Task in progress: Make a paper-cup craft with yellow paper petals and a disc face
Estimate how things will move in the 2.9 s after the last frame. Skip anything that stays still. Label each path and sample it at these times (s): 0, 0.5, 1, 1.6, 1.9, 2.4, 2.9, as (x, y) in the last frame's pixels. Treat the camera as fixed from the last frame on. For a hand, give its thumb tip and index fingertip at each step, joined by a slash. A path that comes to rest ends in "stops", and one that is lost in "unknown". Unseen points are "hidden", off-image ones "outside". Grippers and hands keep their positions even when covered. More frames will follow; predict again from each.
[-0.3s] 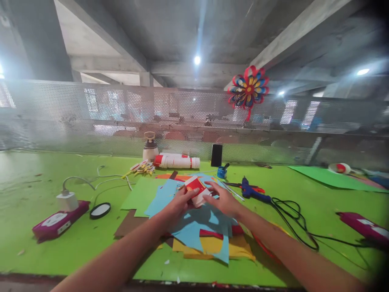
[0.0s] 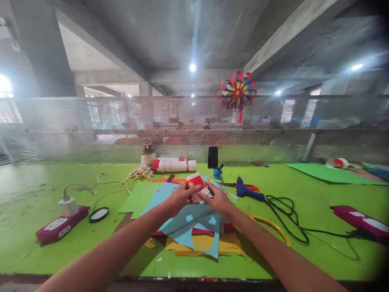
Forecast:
red and white paper cup: (197, 186) (197, 184) (194, 184) (170, 179) (174, 181) (178, 184) (180, 183)
red and white paper cup: (204, 191) (204, 191) (203, 191) (204, 187) (191, 169) (191, 173) (191, 173)
left hand: (202, 187)/(202, 185) (200, 185)/(204, 182) (198, 184)/(203, 184) (173, 174)/(173, 175) (172, 175)/(175, 176) (177, 177)/(180, 179) (180, 176)/(181, 177)
right hand: (199, 194)/(199, 182) (200, 199)/(204, 179) (201, 200)/(207, 180) (208, 190)/(212, 181) (196, 167)/(199, 164) (214, 183)/(215, 183) (258, 232)/(245, 212)

